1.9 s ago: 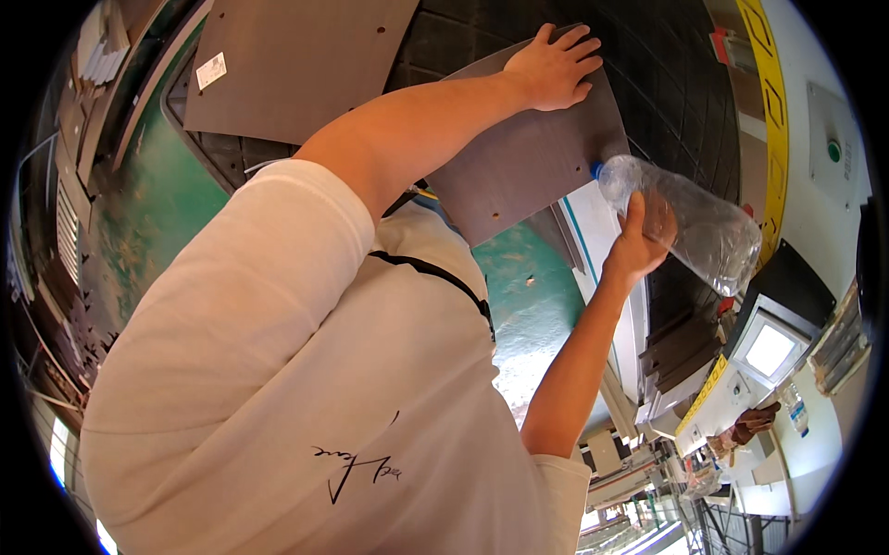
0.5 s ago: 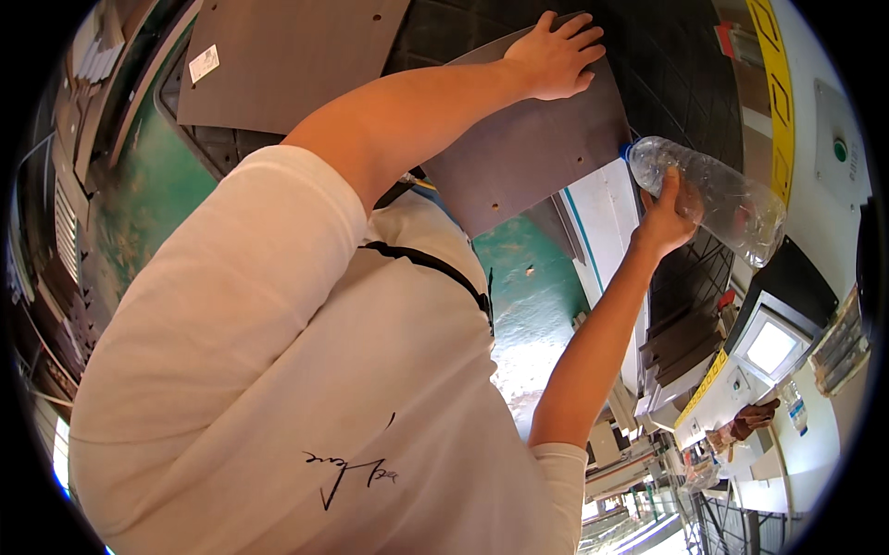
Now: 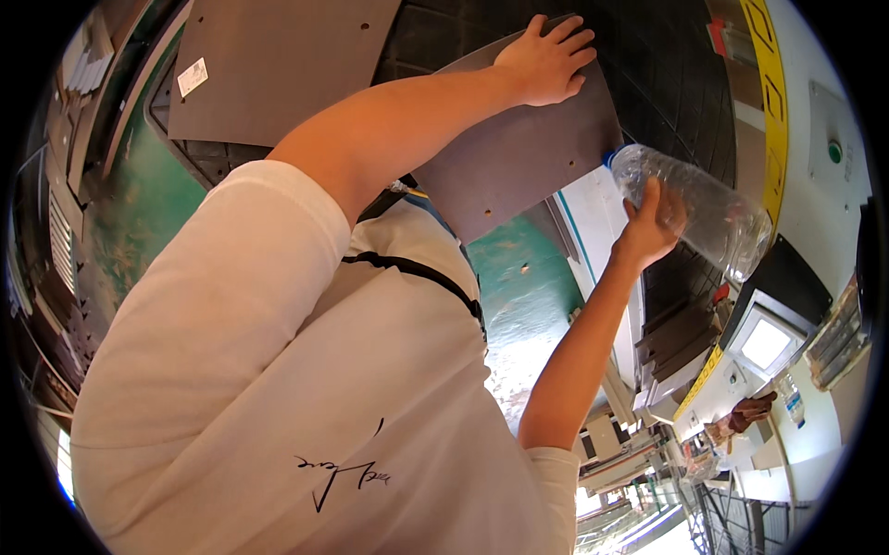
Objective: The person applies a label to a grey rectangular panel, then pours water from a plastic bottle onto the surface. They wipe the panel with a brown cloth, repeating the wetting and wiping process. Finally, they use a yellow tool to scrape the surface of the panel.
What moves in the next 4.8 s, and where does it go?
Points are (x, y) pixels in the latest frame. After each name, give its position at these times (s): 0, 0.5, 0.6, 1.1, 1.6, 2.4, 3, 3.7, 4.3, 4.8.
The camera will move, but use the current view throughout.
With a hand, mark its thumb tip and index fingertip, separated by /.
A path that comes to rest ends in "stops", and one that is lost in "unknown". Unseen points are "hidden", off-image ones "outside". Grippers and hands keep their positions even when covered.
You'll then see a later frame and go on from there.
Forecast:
large clear plastic bottle with blue cap: (692, 208) (707, 173) (706, 193) (699, 204) (707, 194) (672, 233) (701, 202) (700, 189) (707, 191) (690, 197)
right hand: (655, 176)/(672, 185) (664, 142)/(682, 152) (665, 155)/(682, 167) (663, 173)/(676, 183) (659, 167)/(678, 177) (626, 196)/(651, 205) (654, 171)/(671, 182) (653, 155)/(670, 165) (654, 162)/(676, 173) (644, 165)/(664, 174)

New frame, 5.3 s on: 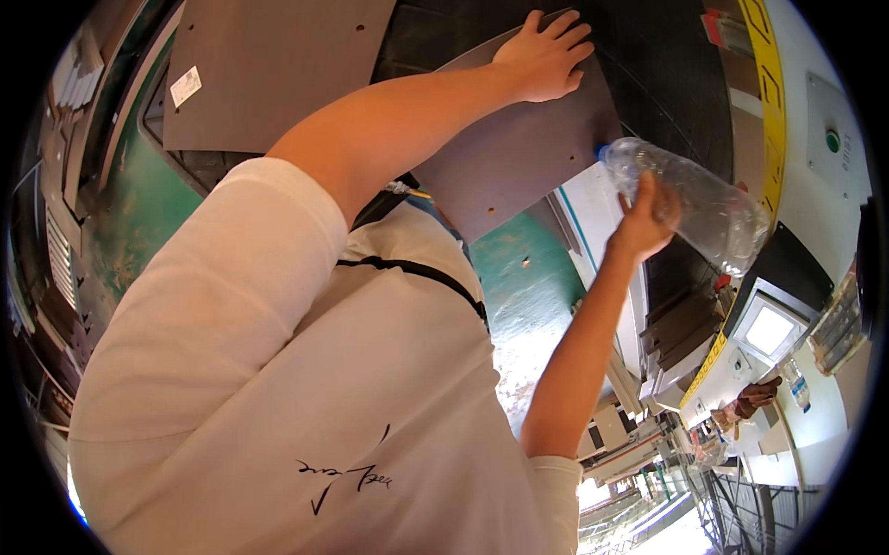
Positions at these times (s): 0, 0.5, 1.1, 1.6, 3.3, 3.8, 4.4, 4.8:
large clear plastic bottle with blue cap: (688, 201) (634, 228) (642, 320) (730, 462) (791, 441) stops
brown cloth: (751, 398) (751, 398) (751, 398) (751, 398) (701, 520) (622, 461) (606, 424) (587, 429)
grey-brown rectangular panel with two holes: (517, 142) (503, 122) (492, 96) stops
left hand: (581, 73)/(588, 42) (571, 68)/(587, 42) (567, 295)/(634, 231) (697, 429)/(756, 377) (617, 295)/(620, 279) (675, 496)/(707, 482) (633, 502)/(633, 484) (612, 508)/(615, 489)
right hand: (650, 167)/(666, 177) (639, 244)/(611, 203) (621, 275)/(604, 226) (651, 379)/(708, 372) outside (681, 505)/(661, 503) (601, 492)/(617, 467) (578, 471)/(581, 457)

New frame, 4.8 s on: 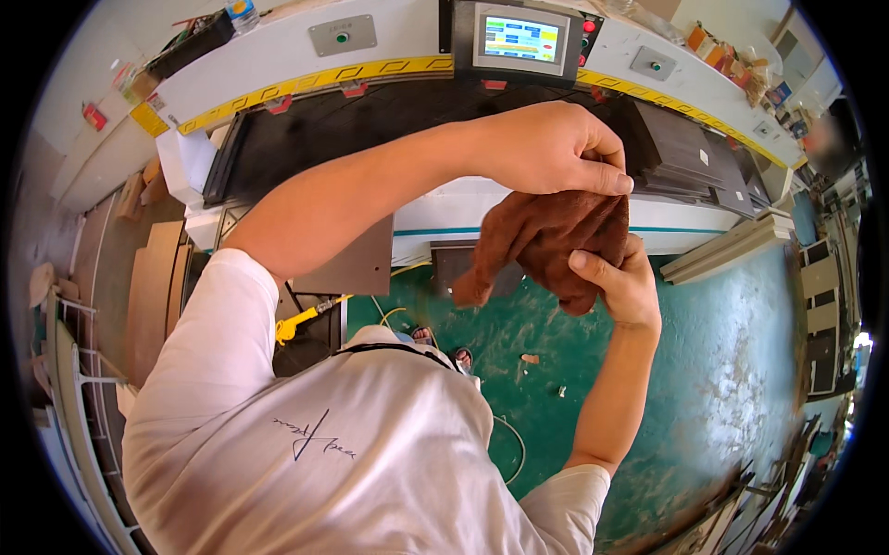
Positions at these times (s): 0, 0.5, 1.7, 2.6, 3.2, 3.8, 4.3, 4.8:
brown cloth: (549, 243) (554, 289) (490, 189) (472, 192) (450, 190) (460, 247) (424, 245) (426, 231)
grey-brown rectangular panel with two holes: (347, 254) (347, 254) (347, 254) (347, 254) (347, 254) (347, 254) (375, 260) (374, 249)
left hand: (626, 188)/(604, 191) (635, 214)/(615, 202) (567, 136)/(582, 125) (518, 129)/(507, 133) (497, 116)/(494, 114) (458, 214)/(454, 220) (335, 159)/(333, 160) (332, 149)/(332, 150)
right hand: (575, 255)/(574, 252) (625, 267)/(606, 246) (545, 165)/(556, 127) (520, 177)/(514, 156) (518, 161)/(502, 138) (505, 205)/(497, 208) (409, 222)/(410, 224) (403, 218)/(406, 215)

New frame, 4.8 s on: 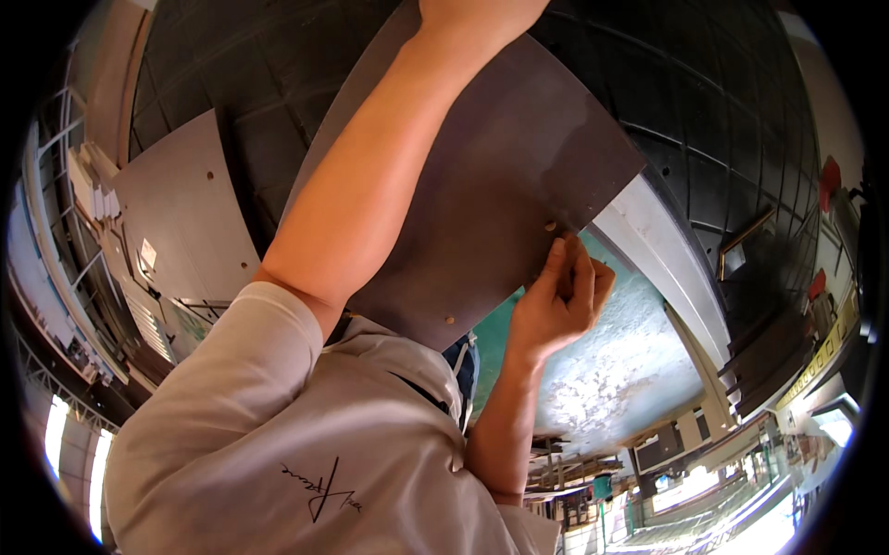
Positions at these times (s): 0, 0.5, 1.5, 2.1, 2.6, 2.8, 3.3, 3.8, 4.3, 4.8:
brown cloth: (568, 271) (574, 267) (650, 206) (641, 211) (657, 195) (616, 232) (609, 232) (587, 254) (614, 234) (622, 222)
right hand: (563, 241)/(571, 236) (581, 224)/(592, 227) (597, 220)/(606, 221) (629, 174)/(636, 188) (630, 178)/(636, 186) (608, 196)/(617, 202) (607, 188)/(616, 191) (577, 215)/(589, 221) (599, 202)/(613, 204) (606, 191)/(615, 200)

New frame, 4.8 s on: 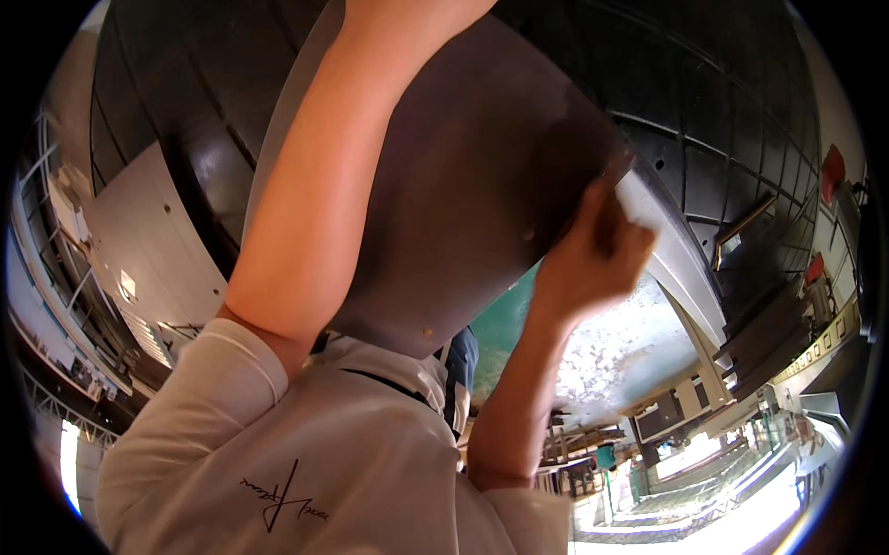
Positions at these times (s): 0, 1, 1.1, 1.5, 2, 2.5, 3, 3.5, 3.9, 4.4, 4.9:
brown cloth: (608, 222) (602, 220) (578, 250) (585, 243) (569, 255) (567, 256) (596, 227) (578, 210) (614, 256) (678, 298) (663, 206)
grey-brown rectangular panel with two holes: (442, 180) (440, 174) (440, 176) (440, 172) (443, 167) (440, 170) (437, 182) (425, 197) (442, 201) (527, 208) (465, 144)
right hand: (590, 188)/(600, 197) (587, 189)/(596, 193) (581, 198)/(594, 201) (575, 207)/(588, 210) (559, 214)/(575, 215) (551, 221)/(567, 219) (581, 193)/(592, 190) (571, 183)/(580, 185) (617, 235)/(620, 224) (685, 278)/(680, 262) (659, 174)/(669, 166)

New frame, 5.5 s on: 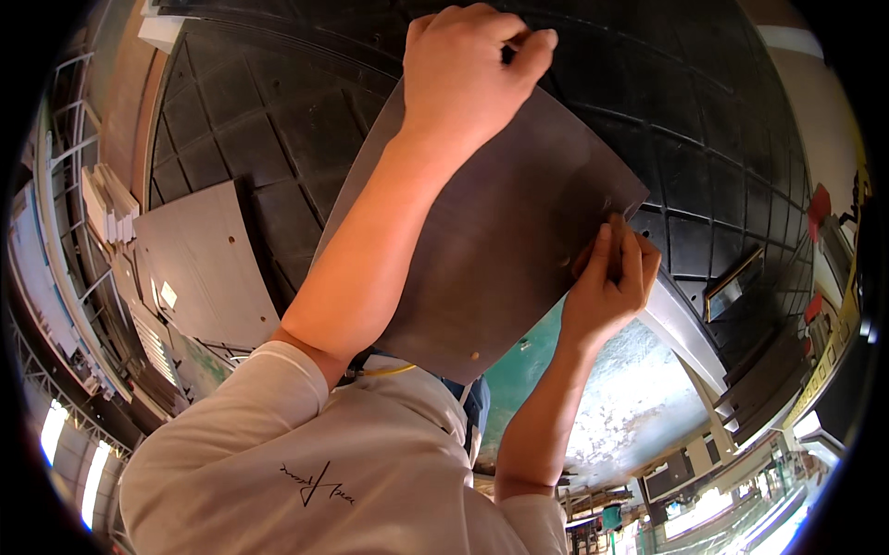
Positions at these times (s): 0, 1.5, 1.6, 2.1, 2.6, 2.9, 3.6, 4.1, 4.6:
brown cloth: (614, 250) (630, 226) (605, 254) (632, 233) (646, 217) (626, 249) (628, 218) (609, 254) (599, 266)
left hand: (551, 40)/(522, 50) (558, 42)/(524, 67) (558, 49)/(527, 70) (558, 49)/(525, 72) (557, 43)/(527, 65) (555, 45)/(528, 70) (558, 41)/(527, 66) (565, 53)/(536, 76) (570, 61)/(541, 81)
right hand: (608, 227)/(612, 217) (619, 202)/(627, 205) (600, 225)/(609, 224) (622, 209)/(633, 207) (633, 200)/(640, 197) (622, 215)/(632, 214) (620, 191)/(629, 193) (602, 225)/(612, 220) (605, 221)/(602, 251)

